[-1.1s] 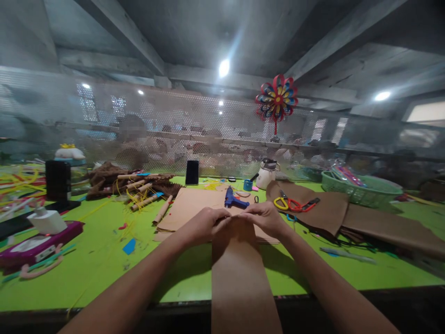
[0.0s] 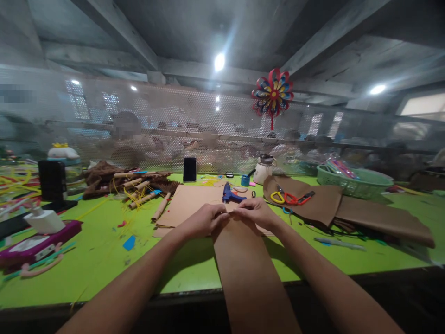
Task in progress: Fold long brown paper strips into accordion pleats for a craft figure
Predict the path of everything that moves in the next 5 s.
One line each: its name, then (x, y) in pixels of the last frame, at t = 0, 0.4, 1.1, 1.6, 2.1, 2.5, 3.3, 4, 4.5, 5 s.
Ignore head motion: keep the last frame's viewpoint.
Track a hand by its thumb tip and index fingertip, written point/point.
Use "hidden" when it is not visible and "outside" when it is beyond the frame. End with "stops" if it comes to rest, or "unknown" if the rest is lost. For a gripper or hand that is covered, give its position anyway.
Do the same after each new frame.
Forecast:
long brown paper strip: (249, 271) (253, 272) (258, 271) (260, 271) (257, 270) (260, 269) (255, 269) (260, 265) (276, 281) (318, 256)
left hand: (231, 215)/(225, 223) (230, 214)/(222, 225) (228, 215)/(221, 225) (228, 217)/(220, 228) (226, 217)/(219, 227) (228, 219)/(223, 228) (231, 215)/(224, 221) (231, 217)/(226, 226) (233, 238)/(233, 244) (227, 216)/(231, 222)
right hand: (236, 212)/(236, 216) (239, 209)/(240, 215) (243, 205)/(244, 211) (243, 209)/(242, 214) (246, 204)/(248, 214) (242, 204)/(251, 214) (242, 207)/(242, 216) (245, 212)/(234, 202) unknown

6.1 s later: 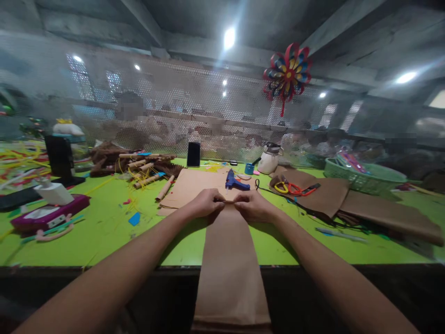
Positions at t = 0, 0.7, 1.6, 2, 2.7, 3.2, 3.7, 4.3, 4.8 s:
long brown paper strip: (230, 263) (230, 267) (235, 256) (233, 266) (226, 246) (223, 231) (230, 235) (228, 239) (228, 255)

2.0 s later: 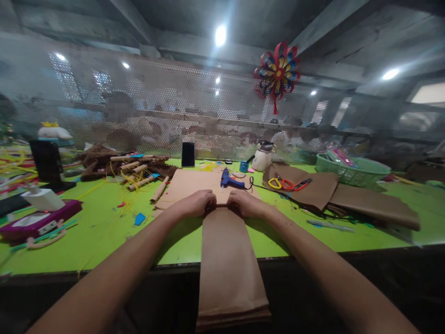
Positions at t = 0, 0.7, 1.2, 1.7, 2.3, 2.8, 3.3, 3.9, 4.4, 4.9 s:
long brown paper strip: (229, 262) (222, 243) (219, 229) (225, 232) (224, 236) (225, 251) (237, 252) (244, 251) (239, 250) (234, 250)
left hand: (205, 209)/(214, 210) (206, 207)/(212, 207) (217, 199)/(206, 206) unknown
right hand: (237, 208)/(230, 208) (233, 208)/(232, 209) (228, 203)/(225, 204) (229, 201)/(227, 202) (226, 201)/(232, 211) (229, 202)/(233, 209) (229, 201)/(230, 207) (235, 193)/(240, 199) (236, 193)/(240, 198) (234, 195)/(237, 201)

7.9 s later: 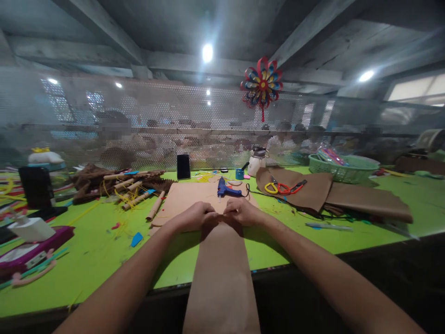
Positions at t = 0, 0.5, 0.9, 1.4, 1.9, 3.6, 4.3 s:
long brown paper strip: (222, 276) (229, 276) (225, 275) (220, 273) (216, 272) (221, 261) (212, 276)
left hand: (219, 215)/(216, 222) (216, 219)/(214, 223) (215, 217)/(213, 223) (212, 212)/(211, 217) (211, 208)/(208, 214) (211, 216)/(209, 223) (207, 216)/(208, 219)
right hand: (226, 215)/(223, 219) (223, 218)/(222, 220) (226, 218)/(223, 220) (231, 214)/(229, 217) (232, 212)/(233, 215) (225, 214)/(225, 218) (223, 217)/(223, 219)

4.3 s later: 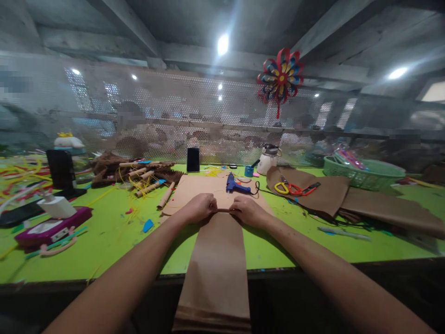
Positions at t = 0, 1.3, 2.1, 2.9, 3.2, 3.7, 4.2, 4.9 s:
long brown paper strip: (218, 267) (217, 266) (216, 272) (227, 269) (242, 264) (249, 258) (251, 258) (253, 259)
left hand: (215, 209)/(216, 212) (212, 213)/(211, 215) (223, 207)/(215, 214) (228, 207)/(222, 215) (230, 206)/(225, 213) (232, 204)/(226, 213) (232, 204)/(225, 212) (229, 206)/(220, 214)
right hand: (231, 212)/(231, 213) (233, 219)/(233, 218) (231, 216)/(233, 218) (229, 210)/(233, 214) (235, 203)/(236, 209) (237, 199)/(241, 208) (235, 199)/(236, 205) (238, 202)/(239, 207)

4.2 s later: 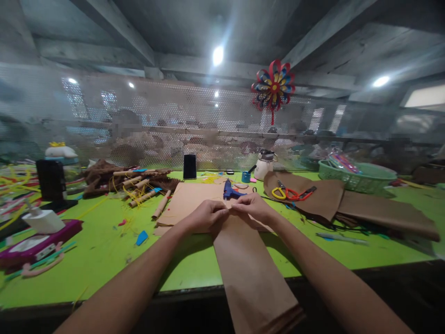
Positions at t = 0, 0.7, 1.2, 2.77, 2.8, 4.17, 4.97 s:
long brown paper strip: (250, 269) (253, 270) (247, 271) (224, 236) (220, 245) (221, 279) (218, 267)
left hand: (229, 212)/(223, 220) (227, 215)/(218, 223) (222, 216)/(217, 222) (222, 221)/(223, 221) (222, 221)/(223, 221) (222, 221)/(221, 221) (206, 222)/(213, 224)
right hand: (233, 207)/(234, 213) (236, 210)/(237, 215) (242, 208)/(236, 211) (228, 217)/(227, 219) (228, 217)/(227, 219) (234, 221)/(231, 224) (237, 223)/(236, 224)

